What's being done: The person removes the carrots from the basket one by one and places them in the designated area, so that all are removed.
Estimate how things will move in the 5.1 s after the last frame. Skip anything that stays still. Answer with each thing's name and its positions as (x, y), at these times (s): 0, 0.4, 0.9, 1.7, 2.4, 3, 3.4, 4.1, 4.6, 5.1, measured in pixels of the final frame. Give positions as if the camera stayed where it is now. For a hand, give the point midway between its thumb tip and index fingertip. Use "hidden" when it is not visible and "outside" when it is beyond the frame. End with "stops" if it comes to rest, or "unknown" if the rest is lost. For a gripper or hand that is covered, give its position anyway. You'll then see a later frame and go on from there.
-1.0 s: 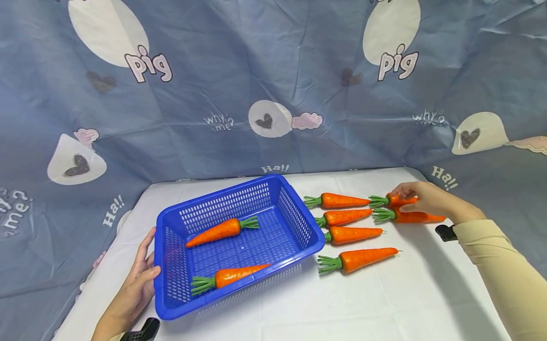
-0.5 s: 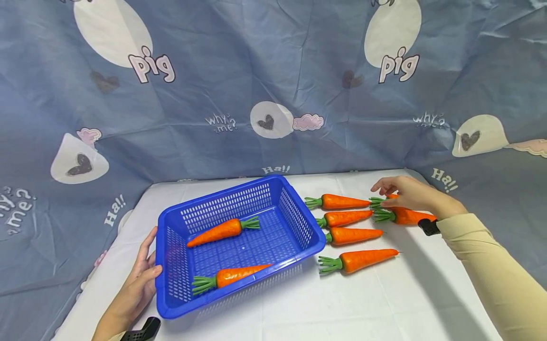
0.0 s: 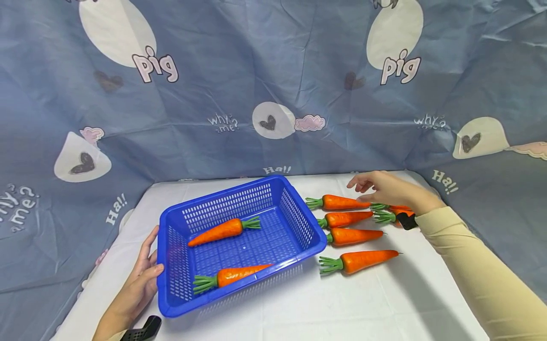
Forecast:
orange carrot with green top: (234, 275) (234, 275) (234, 275) (234, 275) (234, 275) (233, 271) (228, 264) stops
right hand: (347, 196) (326, 197) (298, 205) (244, 240) (230, 270) (232, 266) (230, 259) (228, 251) stops

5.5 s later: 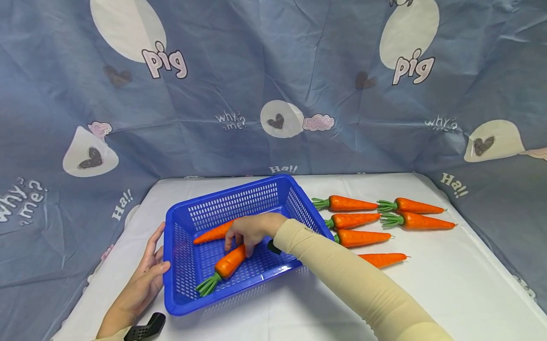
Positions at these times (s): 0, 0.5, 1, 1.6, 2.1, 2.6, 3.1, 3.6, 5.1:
orange carrot with green top: (232, 261) (233, 261) (233, 261) (238, 255) (248, 245) (257, 237) (263, 231) (270, 228) (286, 218)
right hand: (232, 254) (234, 257) (235, 257) (240, 251) (250, 241) (259, 235) (265, 230) (271, 225) (288, 218)

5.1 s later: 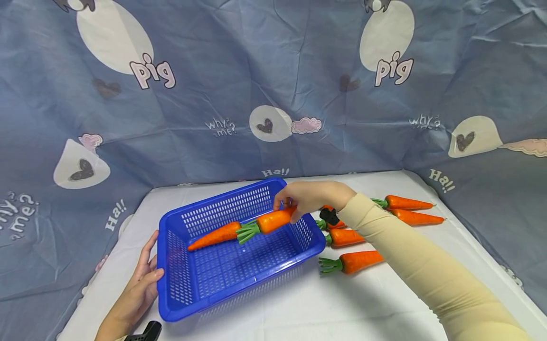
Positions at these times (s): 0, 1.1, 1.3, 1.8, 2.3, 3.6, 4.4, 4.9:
orange carrot with green top: (277, 220) (298, 212) (302, 210) (314, 207) (326, 206) (362, 209) (391, 217) (408, 224)
right hand: (279, 219) (300, 212) (303, 211) (314, 209) (326, 208) (362, 212) (390, 219) (409, 226)

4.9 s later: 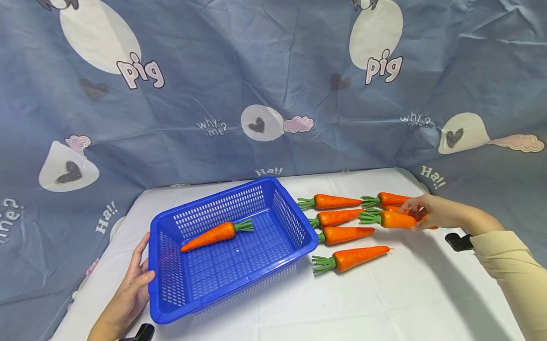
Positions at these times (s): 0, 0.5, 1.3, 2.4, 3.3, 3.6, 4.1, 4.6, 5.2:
orange carrot with green top: (399, 221) (411, 226) (422, 231) (411, 229) (405, 228) stops
right hand: (401, 223) (413, 229) (426, 234) (412, 232) (407, 230) (407, 229) (407, 228) (403, 230) (401, 228)

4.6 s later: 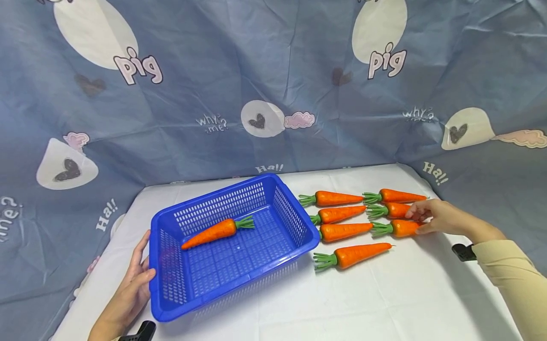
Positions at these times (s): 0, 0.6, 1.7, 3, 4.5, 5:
right hand: (405, 227) (403, 225) (367, 207) (276, 203) (204, 233) (205, 240)

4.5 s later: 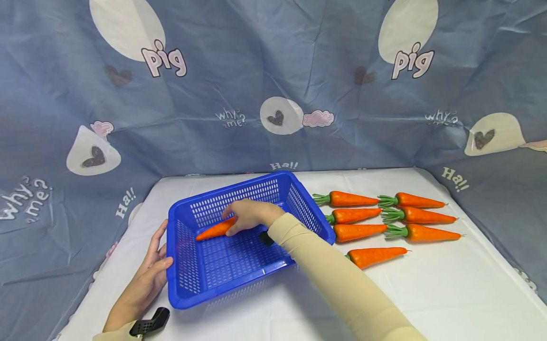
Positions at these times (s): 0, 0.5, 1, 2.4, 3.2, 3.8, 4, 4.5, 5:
orange carrot with green top: (228, 225) (229, 229) (232, 238) (261, 237) (258, 239) (257, 239) (257, 239) (263, 235) (265, 229)
right hand: (219, 226) (219, 233) (226, 238) (263, 229) (254, 232) (251, 232) (251, 232) (254, 229) (254, 226)

